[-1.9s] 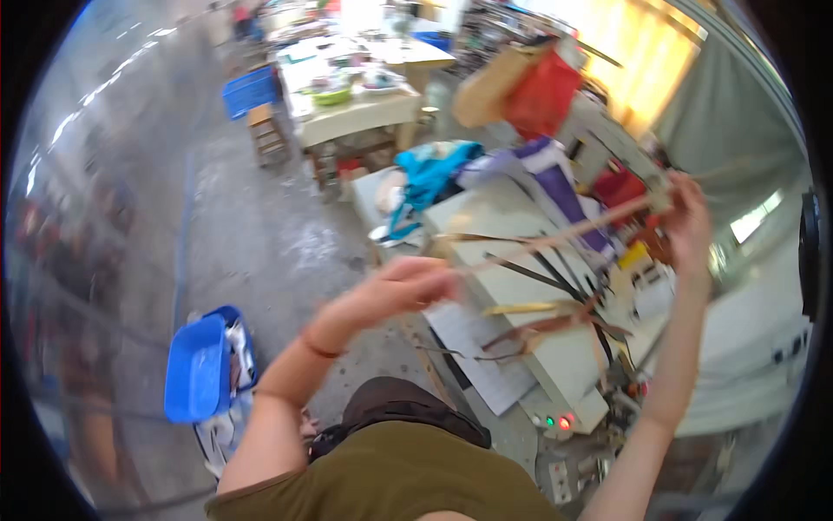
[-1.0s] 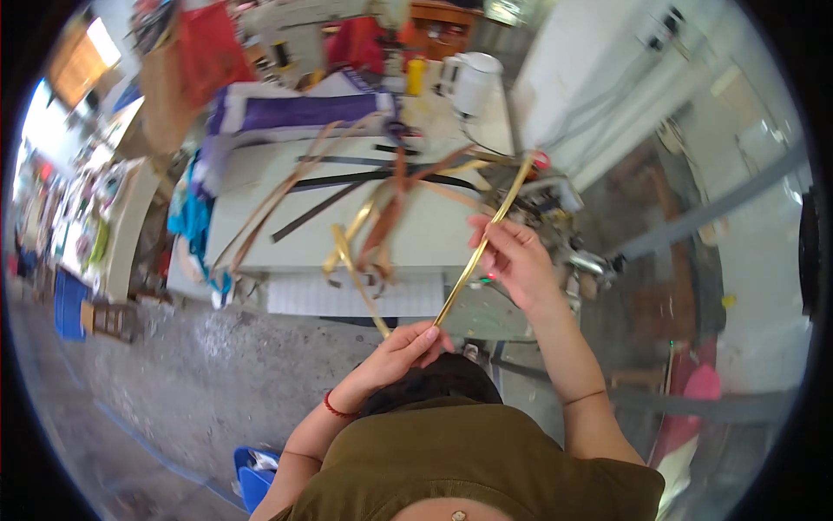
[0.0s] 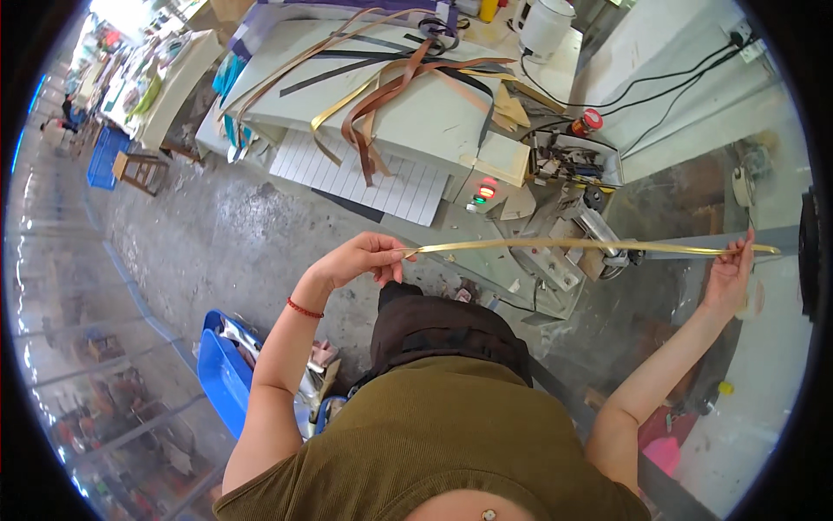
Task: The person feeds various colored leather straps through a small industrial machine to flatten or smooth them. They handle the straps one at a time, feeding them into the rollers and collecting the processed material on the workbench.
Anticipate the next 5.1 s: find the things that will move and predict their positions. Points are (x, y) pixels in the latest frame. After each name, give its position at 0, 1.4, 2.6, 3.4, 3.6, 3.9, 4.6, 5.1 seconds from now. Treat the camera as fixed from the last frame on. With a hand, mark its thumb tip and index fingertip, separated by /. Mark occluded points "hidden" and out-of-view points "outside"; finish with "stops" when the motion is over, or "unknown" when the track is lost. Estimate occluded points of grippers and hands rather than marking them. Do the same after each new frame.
narrow gold leather strap: (573, 244) (334, 47) stops
brown leather strap: (384, 94) (392, 87) (483, 209) (571, 371) (568, 357) (557, 362) (566, 309) (551, 299)
brown leather strap: (407, 72) (407, 72) (407, 72) (444, 82) (446, 77) (415, 96) stops
small metal strap guide: (564, 231) (564, 231) (564, 231) (564, 231) (564, 231) (560, 242) (552, 265) (561, 265)
left hand: (401, 252)/(407, 263) (357, 67)/(360, 55) (400, 200)/(399, 191) (428, 103)/(421, 94) (441, 107)/(427, 94) (529, 261)/(520, 249) (550, 271)/(546, 253) (543, 289)/(551, 263)
right hand: (750, 248)/(750, 229) (420, 58)/(433, 63) (631, 256)/(632, 245) (586, 354)/(586, 339) (603, 345)/(600, 333) (593, 345)/(591, 340) (568, 309)/(566, 311) (561, 287)/(556, 294)

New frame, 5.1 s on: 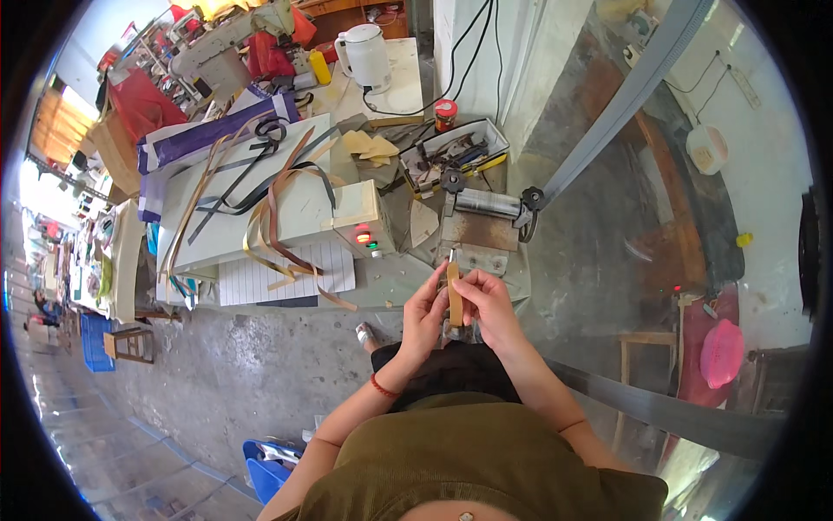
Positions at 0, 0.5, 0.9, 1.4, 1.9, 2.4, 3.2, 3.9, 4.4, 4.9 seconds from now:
brown leather strap: (454, 297) (454, 294) (465, 303) (465, 303) (468, 294) (464, 287) (467, 277) (478, 245) (476, 228) (489, 164)
small metal strap guide: (450, 262) (456, 261) (465, 268) (468, 267) (477, 280) (470, 279) (474, 235) stops
left hand: (448, 291)/(445, 264) (448, 289)/(459, 288) (461, 295)/(467, 299) (463, 296)/(464, 303) (469, 304)/(469, 310) (464, 292)/(466, 294) (473, 237)/(480, 253) (476, 259)/(484, 272) (472, 257)/(482, 267) (467, 256)/(476, 267)
right hand: (458, 281)/(460, 289) (463, 280)/(475, 275) (464, 274)/(476, 273) (465, 273)/(474, 273) (484, 252)/(483, 258) (475, 259)/(475, 264) (507, 197)/(505, 189) (479, 167)/(484, 157) (495, 108)/(504, 97) (515, 45)/(525, 35)

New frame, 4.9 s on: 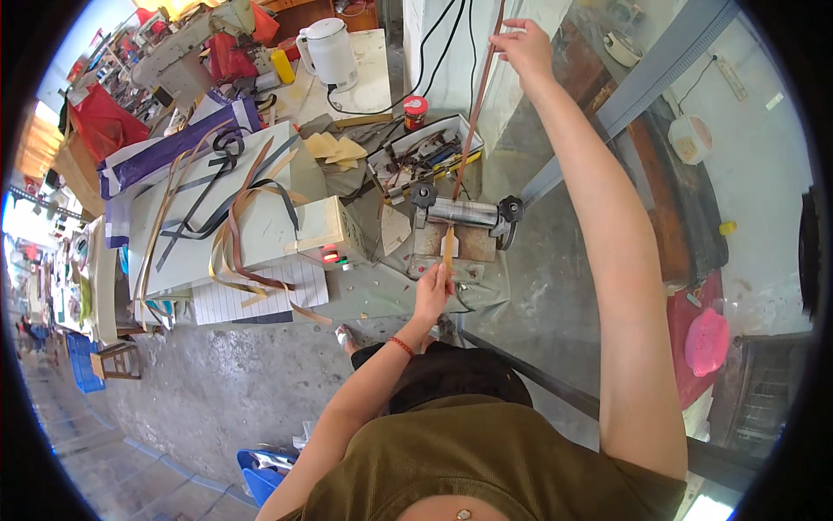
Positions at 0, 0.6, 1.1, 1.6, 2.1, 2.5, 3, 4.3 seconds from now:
brown leather strap: (462, 169) (491, 92) (429, 38) outside (170, 197) stops
brown leather strap: (234, 211) (234, 211) (234, 211) (234, 211) (234, 211) (236, 216) (220, 223) (386, 332)
left hand: (442, 266)/(452, 276) (451, 261)/(454, 270) (435, 245)/(436, 252) (199, 101)/(233, 65) (137, 286)/(141, 287) (189, 253)/(181, 242) (235, 226)/(230, 217) (368, 281)/(380, 283)
right hand: (491, 39)/(502, 27) outside unknown

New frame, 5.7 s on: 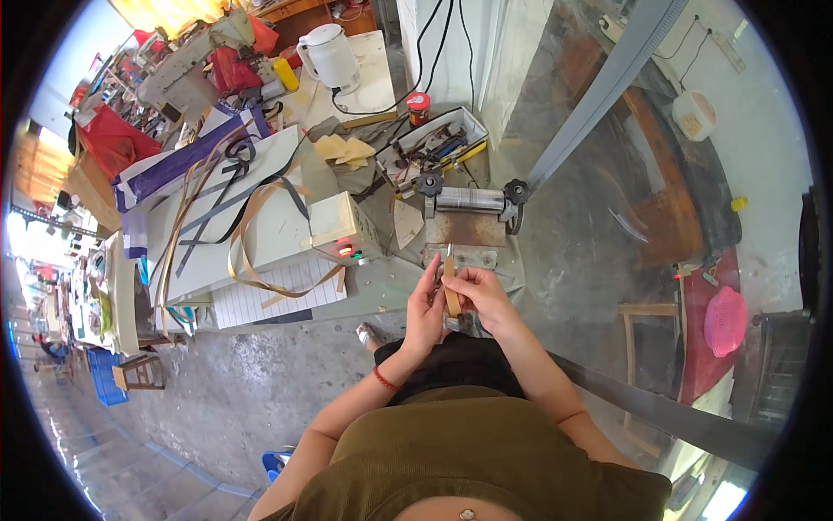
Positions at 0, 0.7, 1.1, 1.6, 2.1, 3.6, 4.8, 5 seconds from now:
brown leather strap: (452, 289) (455, 303) (459, 284) (456, 286) (454, 275) (463, 207) (486, 68) (494, 15)
small metal strap guide: (448, 259) (459, 264) (462, 269) (460, 276) (457, 268) (462, 234) stops
left hand: (443, 287)/(436, 257) (452, 292)/(462, 293) (460, 290)/(466, 300) (457, 295)/(458, 304) (454, 271)/(459, 280) (461, 259)/(471, 272) (466, 253)/(475, 266) (461, 242)/(470, 257)
right hand: (448, 278)/(456, 288) (458, 274)/(463, 272) (465, 268)/(471, 269) (471, 246)/(469, 253) (483, 233)/(481, 229) (472, 84)/(485, 69) unknown

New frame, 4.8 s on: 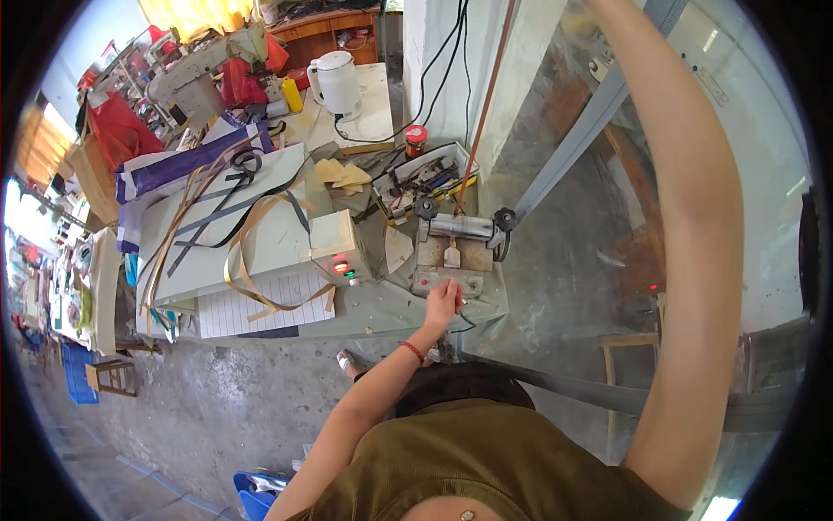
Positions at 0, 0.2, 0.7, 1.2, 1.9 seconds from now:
brown leather strap: (485, 104) (497, 58) (287, 121) (179, 191) (188, 200)
left hand: (454, 278)/(461, 292) (450, 266)/(458, 281) (125, 92)/(152, 68) (137, 272)/(138, 271) (264, 211)/(259, 199)

